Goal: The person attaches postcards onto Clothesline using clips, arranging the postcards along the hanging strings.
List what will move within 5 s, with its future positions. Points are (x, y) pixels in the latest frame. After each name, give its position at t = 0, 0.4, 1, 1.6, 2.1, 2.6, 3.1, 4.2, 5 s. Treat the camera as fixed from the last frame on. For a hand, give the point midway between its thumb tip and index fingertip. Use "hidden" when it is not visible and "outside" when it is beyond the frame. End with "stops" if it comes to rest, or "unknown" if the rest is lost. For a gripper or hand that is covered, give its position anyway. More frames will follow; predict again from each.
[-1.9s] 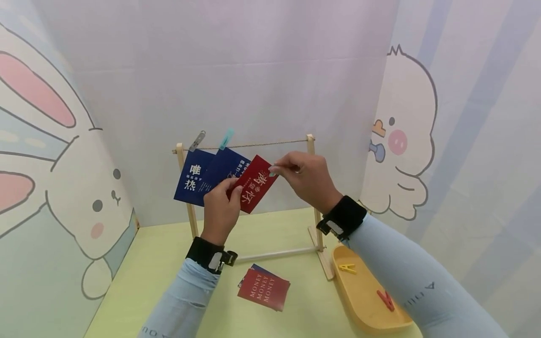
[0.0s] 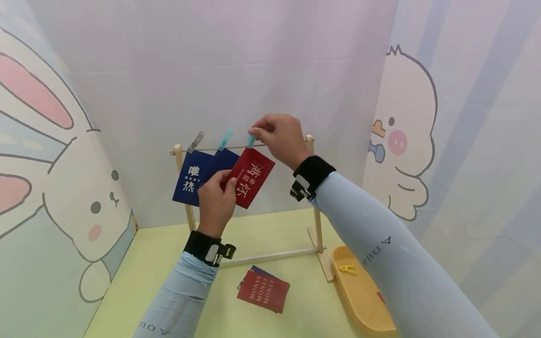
left hand: (238, 175) (235, 174) (234, 174) (233, 176) (231, 177) (237, 181) (249, 188) (278, 213) (303, 240)
right hand: (255, 131) (250, 131) (247, 132) (248, 132) (248, 131) (256, 132) (264, 146) (290, 186) (312, 209)

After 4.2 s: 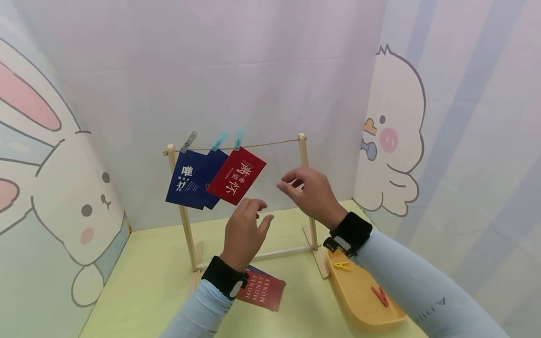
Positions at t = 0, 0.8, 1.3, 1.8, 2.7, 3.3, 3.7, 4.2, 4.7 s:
left hand: (273, 211) (299, 238) (311, 252) (323, 268) (337, 291) (346, 301) (347, 306) (350, 312) (352, 316)
right hand: (284, 185) (306, 207) (315, 216) (320, 229) (336, 246) (342, 253) (342, 254) (342, 257) (340, 261)

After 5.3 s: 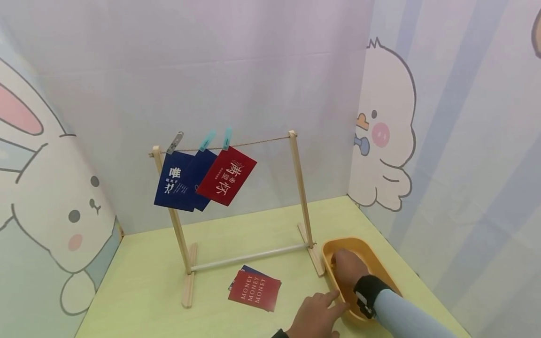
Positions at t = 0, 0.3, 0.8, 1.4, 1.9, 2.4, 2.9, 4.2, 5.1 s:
yellow clip: (333, 262) (334, 263) (336, 266) (336, 248) (334, 243) (321, 244) (312, 246) (306, 252) (304, 252)
red MONEY postcard: (255, 291) (255, 291) (255, 291) (255, 291) (255, 291) (255, 291) (260, 290) (259, 300) (261, 300)
left hand: (349, 318) (348, 318) (347, 317) (311, 298) (291, 286) (280, 281) (266, 286) (259, 299) (258, 296)
right hand: (337, 265) (340, 265) (346, 267) (342, 254) (339, 243) (324, 243) (314, 246) (309, 251) (305, 252)

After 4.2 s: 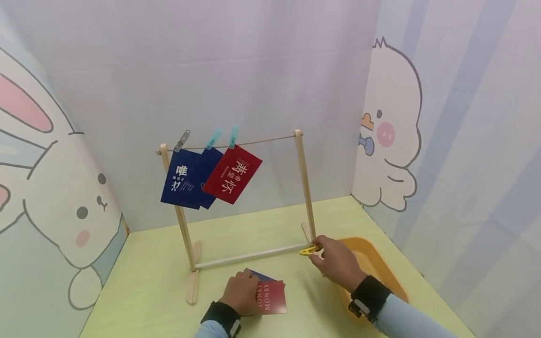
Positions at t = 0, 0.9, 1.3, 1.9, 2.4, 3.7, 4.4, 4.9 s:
yellow clip: (310, 251) (308, 250) (305, 250) (302, 241) (296, 229) (287, 201) (284, 184) (282, 172)
red MONEY postcard: (264, 298) (265, 298) (267, 291) (266, 273) (268, 257) (265, 220) (261, 201) (261, 189)
left hand: (263, 297) (262, 294) (265, 281) (263, 266) (263, 252) (257, 218) (252, 200) (252, 189)
right hand: (313, 250) (309, 251) (307, 251) (304, 242) (301, 231) (294, 204) (293, 187) (290, 174)

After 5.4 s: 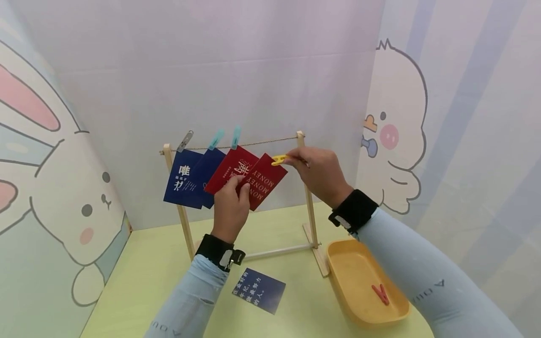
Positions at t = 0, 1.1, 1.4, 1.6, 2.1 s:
yellow clip: (281, 160) (273, 141) (271, 139) (268, 138) (265, 138)
right hand: (289, 161) (283, 139) (281, 136) (278, 135) (274, 134)

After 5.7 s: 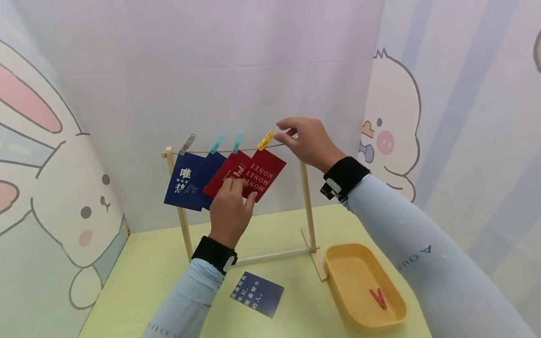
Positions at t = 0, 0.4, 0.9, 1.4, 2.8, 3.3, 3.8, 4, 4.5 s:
left hand: (254, 189) (262, 207) (272, 227) (287, 240) (334, 287) (346, 302) (349, 311) (350, 313) (347, 318)
right hand: (278, 133) (284, 147) (298, 182) (310, 209) (364, 274) (375, 291) (381, 299) (382, 300) (375, 301)

